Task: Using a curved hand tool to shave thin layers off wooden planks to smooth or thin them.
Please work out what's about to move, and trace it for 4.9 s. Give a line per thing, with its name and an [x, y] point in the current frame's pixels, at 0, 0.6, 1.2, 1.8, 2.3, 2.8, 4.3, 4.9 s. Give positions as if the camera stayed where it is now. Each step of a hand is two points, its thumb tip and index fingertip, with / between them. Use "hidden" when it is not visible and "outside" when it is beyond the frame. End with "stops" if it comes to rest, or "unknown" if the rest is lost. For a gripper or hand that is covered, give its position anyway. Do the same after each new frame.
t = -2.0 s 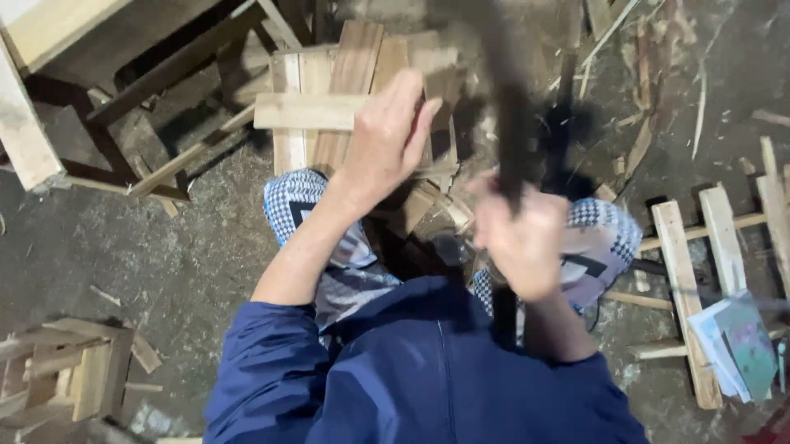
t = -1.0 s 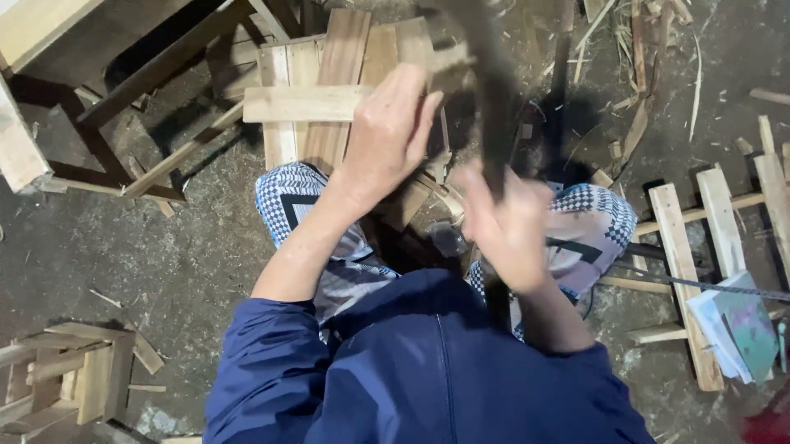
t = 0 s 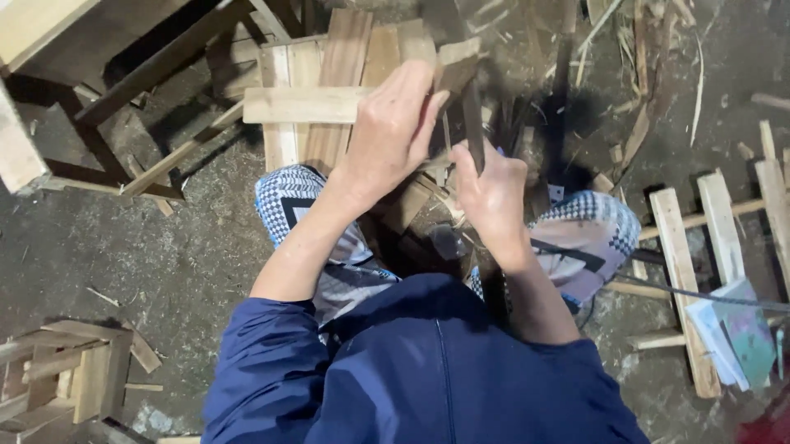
curved long-handled billhook: [474, 130] [464, 128] [510, 151] [500, 155] [531, 162] [493, 143] [483, 122] [471, 126]
long brown wooden plank: [454, 68] [449, 63] [445, 60] [450, 69] [438, 69] [447, 76] [447, 80] [445, 56]
left hand: [442, 92]/[434, 85] [438, 90]/[435, 74] [434, 92]/[426, 83] [438, 97]/[431, 91] [428, 91]/[420, 97] [436, 100]/[427, 98] [443, 98]/[431, 102] [435, 85]/[428, 73]
right hand: [459, 153]/[452, 156] [452, 148]/[444, 155] [472, 192]/[467, 179] [467, 180]/[462, 179] [493, 196]/[484, 197] [467, 170]/[458, 177] [462, 151]/[453, 174] [460, 149]/[452, 157]

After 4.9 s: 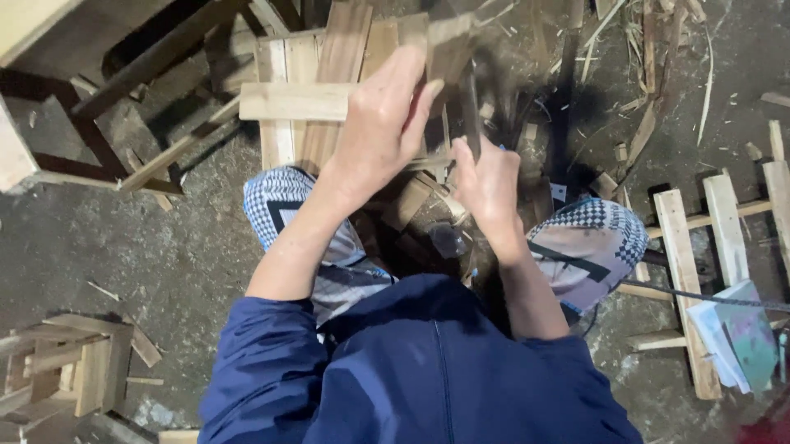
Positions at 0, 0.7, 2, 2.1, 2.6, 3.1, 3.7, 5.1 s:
curved long-handled billhook: [472, 123] [465, 117] [455, 89] [456, 93] [464, 88] [458, 97] [455, 103] [466, 87]
long brown wooden plank: [444, 52] [413, 34] [425, 18] [422, 14] [430, 19] [423, 15] [428, 14] [434, 32]
left hand: [434, 82]/[426, 70] [413, 48]/[419, 20] [419, 36]/[413, 8] [416, 33]/[410, 12] [425, 34]/outside [420, 30]/outside [423, 32]/outside [426, 51]/[422, 29]
right hand: [460, 147]/[452, 155] [451, 148]/[446, 158] [448, 113]/[456, 108] [450, 121]/[453, 124] [454, 127]/[456, 118] [456, 122]/[453, 127] [452, 129]/[452, 137] [462, 115]/[467, 103]

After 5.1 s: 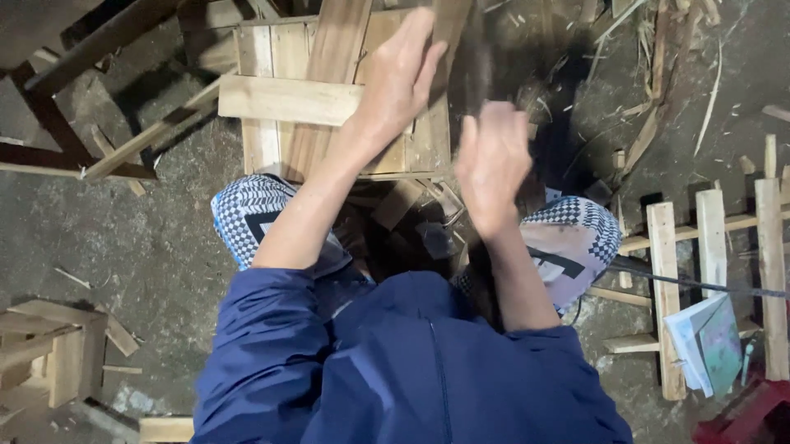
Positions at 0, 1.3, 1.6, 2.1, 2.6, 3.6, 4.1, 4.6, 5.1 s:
curved long-handled billhook: [479, 89] [501, 101] [506, 103] [498, 109] [480, 121] [457, 160] [472, 151] [453, 97] [444, 92]
long brown wooden plank: [449, 25] [396, 33] [364, 25] [344, 25] [277, 80] [216, 108] [358, 37] [413, 32] [419, 31]
left hand: [438, 45]/[436, 21] outside [427, 23]/[409, 40] [365, 58]/[347, 77] [257, 181]/[259, 168] [226, 205]/[232, 203] [379, 65]/[373, 55] [410, 60]/[406, 20] [410, 59]/[418, 25]
right hand: [471, 119]/[478, 106] [494, 129]/[501, 133] [499, 127]/[509, 135] [501, 126]/[494, 126] [464, 125]/[462, 138] [448, 174]/[444, 180] [470, 179]/[481, 163] [451, 120]/[459, 107] [444, 113]/[449, 99]

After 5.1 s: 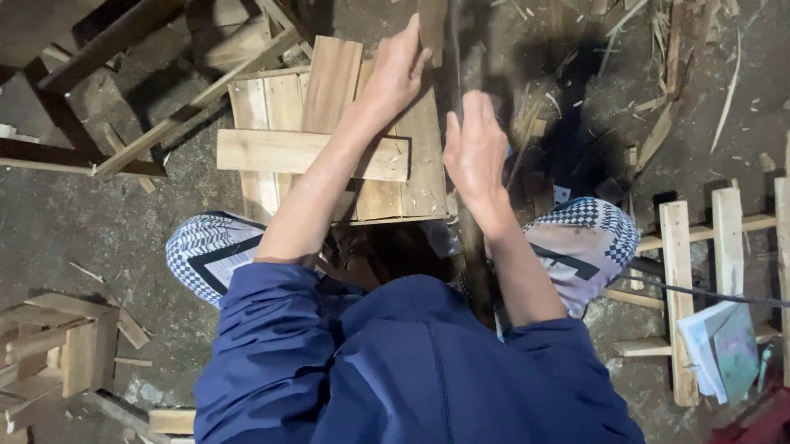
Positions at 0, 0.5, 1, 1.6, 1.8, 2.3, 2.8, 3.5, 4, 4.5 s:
curved long-handled billhook: [458, 96] [459, 95] [469, 97] [471, 89] [458, 97] [477, 93] [465, 95] stops

